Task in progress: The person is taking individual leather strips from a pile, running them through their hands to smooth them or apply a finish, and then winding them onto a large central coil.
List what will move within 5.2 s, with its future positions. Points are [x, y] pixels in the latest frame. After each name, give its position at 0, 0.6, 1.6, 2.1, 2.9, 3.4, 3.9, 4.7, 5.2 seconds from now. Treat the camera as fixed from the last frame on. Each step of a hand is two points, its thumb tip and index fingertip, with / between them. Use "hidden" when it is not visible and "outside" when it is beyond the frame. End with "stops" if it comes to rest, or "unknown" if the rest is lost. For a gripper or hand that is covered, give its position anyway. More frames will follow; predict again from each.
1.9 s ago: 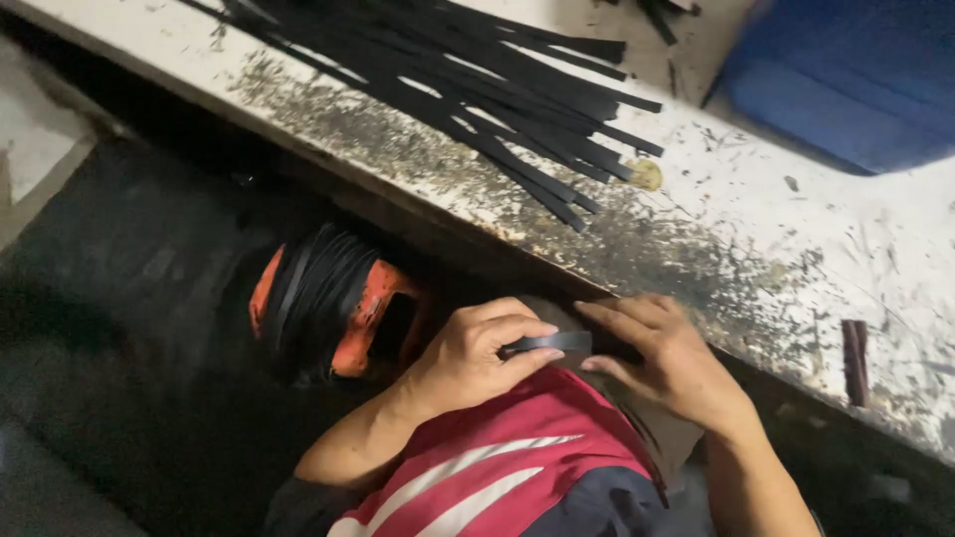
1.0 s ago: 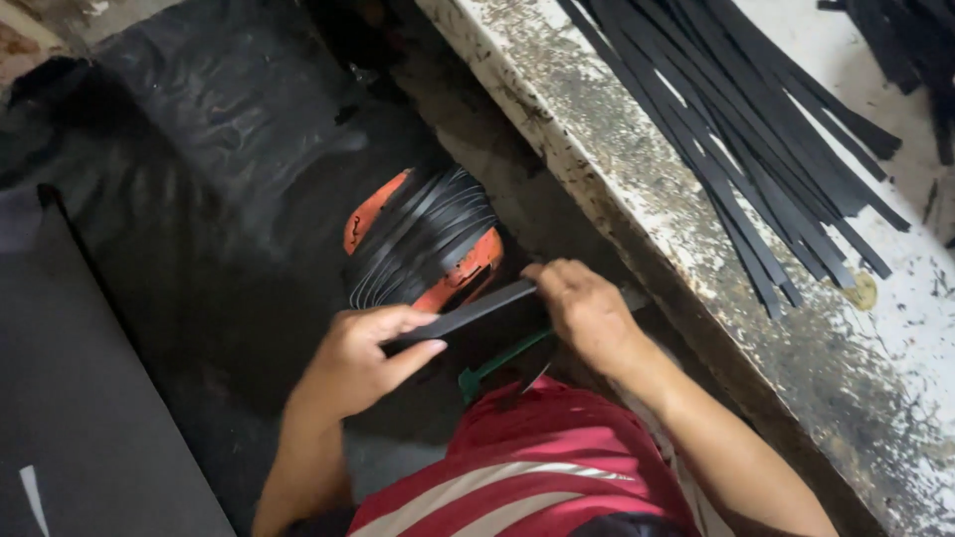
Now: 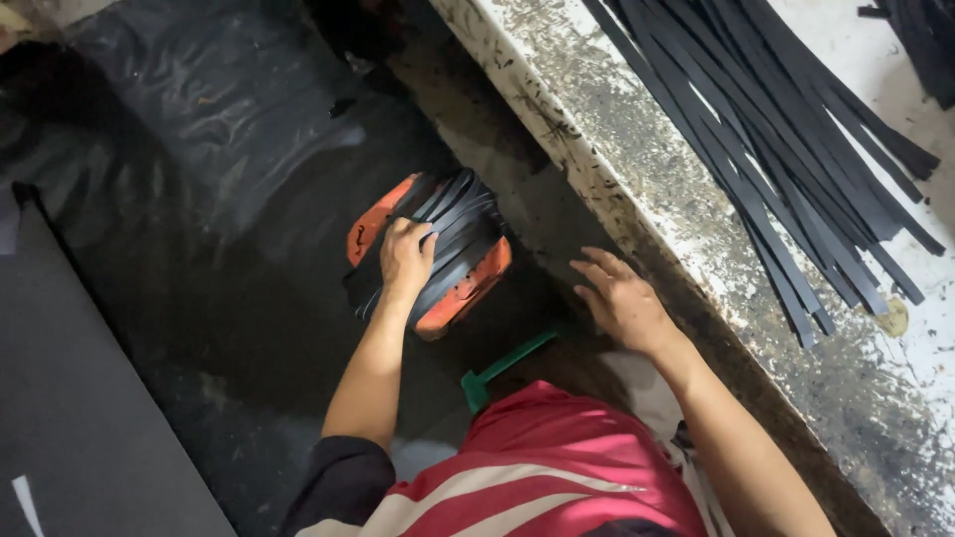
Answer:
black leather strip: hidden hidden [742, 64] [734, 102] [934, 416] [928, 425] [911, 400] [918, 411] [898, 413]
small dark red hand tool: outside outside outside outside outside outside outside [929, 528] outside
left hand: [435, 237]/[430, 227] [478, 245]/[486, 228] [815, 294]/[817, 287] [809, 280]/[801, 277] outside outside [947, 501]/[950, 503] outside [942, 506]/[941, 500]
right hand: [578, 291]/[573, 265] [581, 312]/[581, 286] [865, 386]/[828, 360] [938, 421]/[928, 401] outside outside outside outside outside

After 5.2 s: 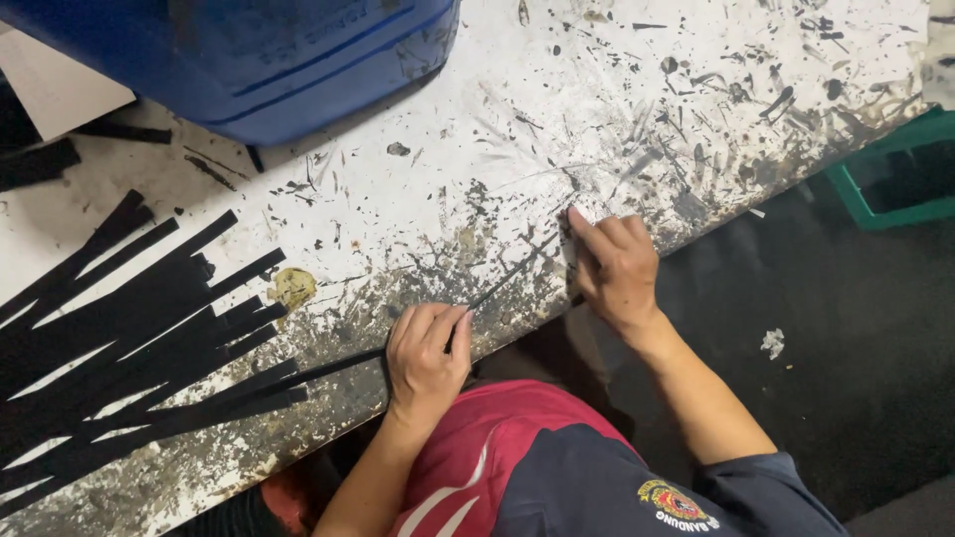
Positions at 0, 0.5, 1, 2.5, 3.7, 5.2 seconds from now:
small dark red hand tool: [576, 233] [524, 277] [540, 259] [528, 253] [508, 285] [547, 251]
left hand: [468, 312]/[463, 312] [468, 311]/[464, 311] [469, 314]/[464, 314] [485, 303]/[484, 301] [477, 304]/[474, 303] [475, 304]/[474, 302]
right hand: [579, 245]/[569, 216] [546, 287]/[519, 264] [555, 272]/[535, 248] [522, 254]/[512, 235] [527, 289]/[503, 267] [557, 257]/[546, 235]

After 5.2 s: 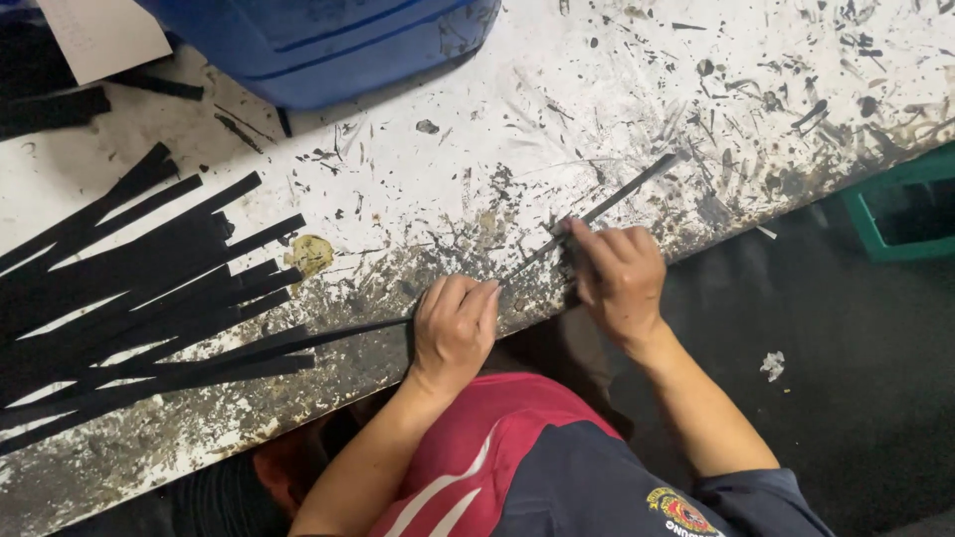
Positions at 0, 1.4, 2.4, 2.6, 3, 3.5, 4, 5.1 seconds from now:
small dark red hand tool: [571, 242] [579, 234] [576, 233] [685, 162] [560, 218] [509, 280] [589, 220] [513, 280]
right hand: [580, 249]/[572, 226] [591, 245]/[575, 216] [591, 241]/[574, 220] [696, 164]/[690, 149] [564, 222]/[554, 203] [529, 282]/[513, 269] [603, 220]/[591, 208] [533, 283]/[513, 264]

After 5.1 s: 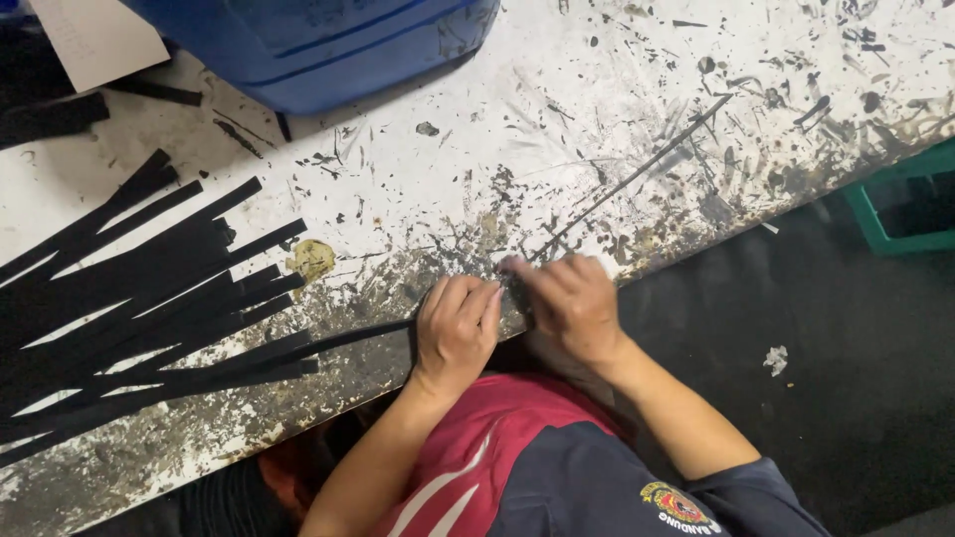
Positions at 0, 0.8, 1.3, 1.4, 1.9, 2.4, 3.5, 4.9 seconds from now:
black leather strip: [394, 327] [394, 327] [398, 325] [399, 325] [405, 326] [406, 326] [413, 324] [505, 280]
small dark red hand tool: [516, 280] [536, 238] [552, 247] [561, 238] [526, 266] [529, 246] [523, 277] [562, 240]
right hand: [536, 283]/[516, 264] [544, 242]/[534, 225] [564, 248]/[557, 239] [572, 239]/[566, 227] [544, 273]/[529, 257] [536, 254]/[525, 233] [543, 280]/[523, 270] [576, 242]/[564, 230]

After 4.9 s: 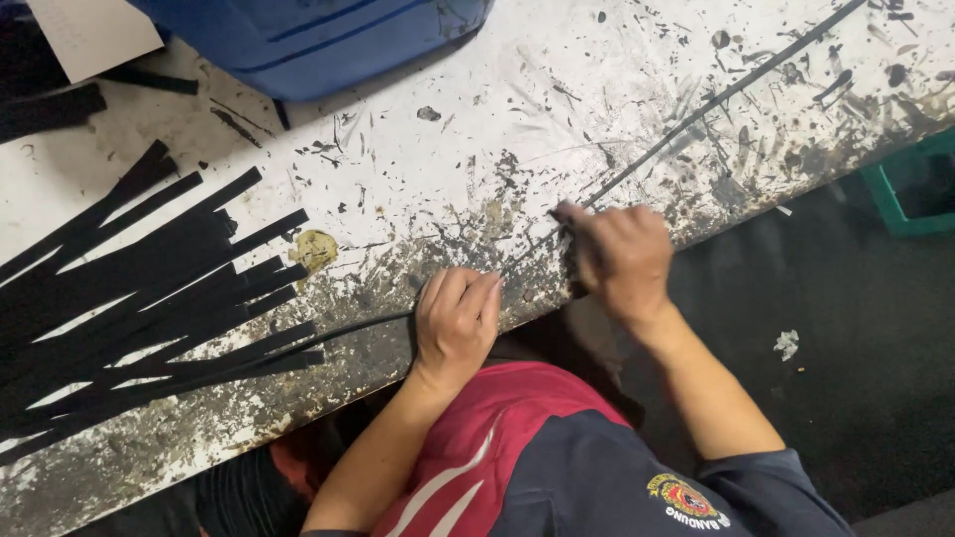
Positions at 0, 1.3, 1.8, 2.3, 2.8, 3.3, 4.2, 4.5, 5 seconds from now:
black leather strip: [510, 267] [505, 270] [512, 267] [517, 267] [507, 261] [516, 254] [519, 243] [548, 218] [546, 217]
small dark red hand tool: [569, 225] [525, 264] [581, 217] [578, 221] [550, 237] [539, 238] [500, 265] [523, 246] [522, 247]
right hand: [583, 227]/[571, 215] [548, 272]/[528, 252] [594, 219]/[586, 208] [592, 223]/[581, 211] [564, 239]/[552, 229] [557, 244]/[536, 228] [524, 267]/[508, 251] [543, 254]/[525, 241] [540, 253]/[523, 238]

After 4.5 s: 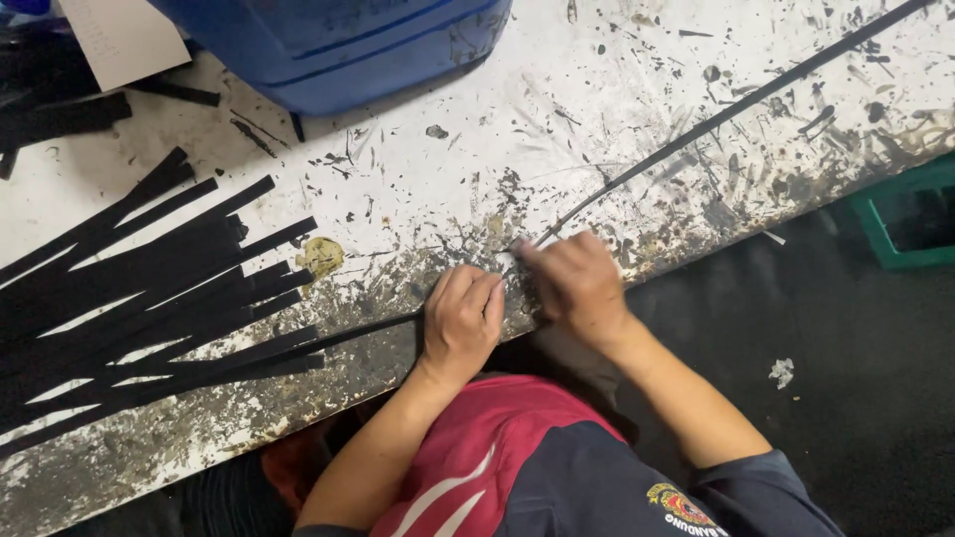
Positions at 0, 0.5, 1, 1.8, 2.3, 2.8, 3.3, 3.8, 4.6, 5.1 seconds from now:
black leather strip: [549, 233] [548, 233] [535, 247] [564, 212] [569, 196] [581, 178] [595, 161] stops
small dark red hand tool: [525, 260] [524, 260] [564, 226] [547, 237] [523, 265] [529, 254] [550, 238] [539, 249] [530, 257] [509, 273]
right hand: [544, 268]/[527, 255] [541, 267]/[525, 252] [574, 228]/[563, 217] [561, 242]/[548, 230] [544, 262]/[521, 253] [545, 256]/[526, 249] [565, 239]/[553, 233] [553, 252]/[537, 244] [546, 263]/[533, 254] [535, 281]/[513, 267]

